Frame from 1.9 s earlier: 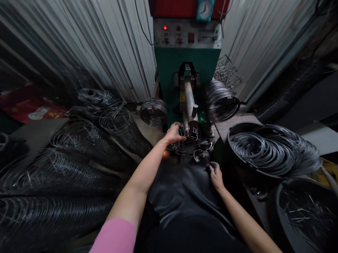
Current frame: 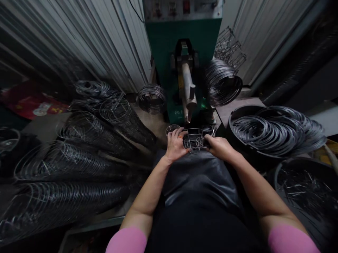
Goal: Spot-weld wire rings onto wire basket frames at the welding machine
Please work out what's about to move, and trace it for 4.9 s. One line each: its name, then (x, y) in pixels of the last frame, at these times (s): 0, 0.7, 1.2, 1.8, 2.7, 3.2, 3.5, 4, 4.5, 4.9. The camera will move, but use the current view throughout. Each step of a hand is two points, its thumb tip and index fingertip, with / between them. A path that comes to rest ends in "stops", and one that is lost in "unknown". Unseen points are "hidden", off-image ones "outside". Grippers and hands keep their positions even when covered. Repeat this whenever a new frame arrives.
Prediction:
round wire basket frame: (193, 140) (194, 145) (191, 141) (187, 133) (188, 134) (187, 130) (186, 127) (186, 127) (182, 128) (184, 140)
bunch of short wire pieces: (206, 141) (201, 146) (199, 144) hidden hidden hidden (210, 140) (215, 152) (218, 153) (220, 154)
left hand: (191, 149)/(188, 134) (191, 151)/(187, 136) (190, 148)/(185, 133) (186, 138)/(182, 125) (188, 136)/(185, 124) (187, 131)/(184, 121) (186, 128)/(182, 117) (185, 126)/(181, 115) (178, 134)/(167, 123) (180, 150)/(168, 132)
right hand: (205, 146)/(202, 141) (198, 148)/(192, 145) (196, 146)/(191, 144) (192, 137)/(188, 136) (192, 134)/(188, 133) (192, 129)/(189, 126) (211, 135)/(209, 135) (217, 148)/(217, 147) unknown

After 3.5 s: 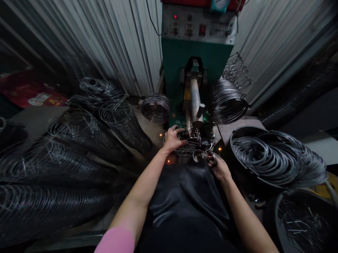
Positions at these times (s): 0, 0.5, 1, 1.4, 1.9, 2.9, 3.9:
round wire basket frame: (187, 142) (188, 141) (183, 142) (184, 156) (192, 163) (192, 158) (191, 151)
bunch of short wire pieces: (211, 159) (214, 172) (217, 174) (219, 175) (224, 177) (198, 163) hidden
left hand: (186, 142)/(184, 131) (186, 141)/(183, 128) (177, 147)/(168, 134) (178, 167)/(168, 145) (187, 174)/(178, 148) (190, 166)/(188, 144) (187, 157)/(186, 137)
right hand: (212, 154)/(210, 153) (216, 167)/(217, 167) unknown

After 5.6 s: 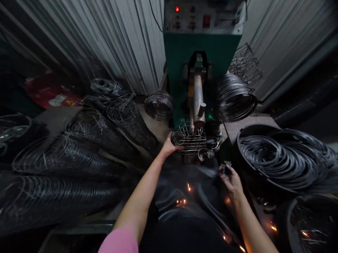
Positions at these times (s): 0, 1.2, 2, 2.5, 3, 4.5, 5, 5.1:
round wire basket frame: (189, 140) (195, 157) (193, 153) (189, 147) (190, 143) (187, 149) (193, 157) (193, 157)
bunch of short wire pieces: (225, 169) (203, 161) hidden hidden hidden (207, 161) (201, 161) (201, 160)
left hand: (183, 145)/(174, 130) (192, 165)/(190, 143) (190, 159)/(188, 138) (189, 151)/(187, 131) (190, 144)/(186, 126) (182, 158)/(175, 136) (189, 163)/(189, 141) (189, 163)/(189, 140)
right hand: (225, 164)/(226, 163) (198, 162)/(193, 160) (195, 159)/(191, 157) (194, 149)/(190, 149) (196, 144)/(195, 138) (204, 165)/(201, 160) (197, 161)/(192, 160) (198, 162)/(192, 159)

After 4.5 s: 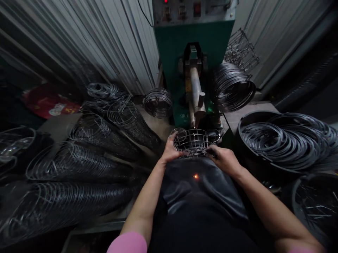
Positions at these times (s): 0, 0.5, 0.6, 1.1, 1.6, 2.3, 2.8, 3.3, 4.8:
round wire basket frame: (191, 143) (197, 149) (197, 149) (196, 147) (193, 140) (194, 136) (192, 133) (189, 132) (198, 146)
bunch of short wire pieces: (211, 152) (205, 152) (205, 152) hidden hidden (214, 144) (218, 157) (226, 159) hidden
left hand: (187, 152)/(177, 131) (194, 156)/(191, 134) (194, 156)/(191, 134) (194, 154)/(192, 132) (193, 144)/(189, 125) (193, 138)/(185, 120) (192, 133)/(183, 117) (185, 141)/(174, 130) (195, 153)/(191, 134)
right hand: (208, 155)/(205, 151) (201, 152)/(196, 152) (202, 153)/(196, 152) (201, 152)/(196, 150) (198, 141)/(194, 141) (209, 143)/(210, 143) (216, 151)/(216, 150) (220, 159)/(220, 158) (201, 153)/(195, 151)

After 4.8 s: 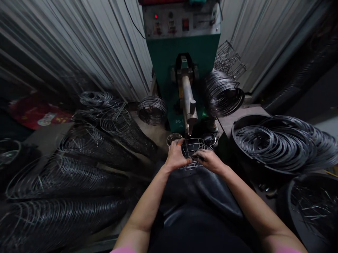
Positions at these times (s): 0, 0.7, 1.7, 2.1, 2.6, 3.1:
round wire basket frame: (193, 153) (190, 146) (190, 143) (192, 146) (189, 147) (188, 148)
left hand: (190, 160)/(186, 140) (189, 149)/(182, 131) (188, 144)/(180, 128) (189, 148)/(182, 131) (184, 130)/(181, 135) unknown
right hand: (196, 159)/(190, 157) (193, 147)/(189, 147) (219, 176)/(218, 175) (216, 178)/(214, 178) (192, 129)/(192, 131) (192, 126)/(196, 130)

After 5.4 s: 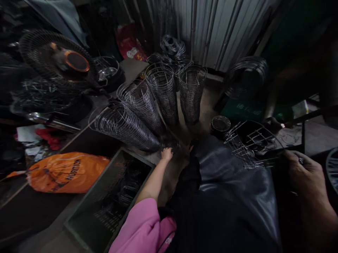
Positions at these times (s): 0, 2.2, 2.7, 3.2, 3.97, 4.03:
round wire basket frame: (252, 145) (248, 174) (250, 180) stops
large wire ring: hidden hidden outside outside (334, 212) (332, 215)
small wire ring: hidden hidden hidden (247, 81) (248, 89) (249, 90)
left hand: (172, 153)/(173, 149) (235, 160)/(230, 151) (240, 160)/(237, 148) (245, 109)/(244, 97) (244, 110)/(243, 110) (245, 110)/(244, 111)

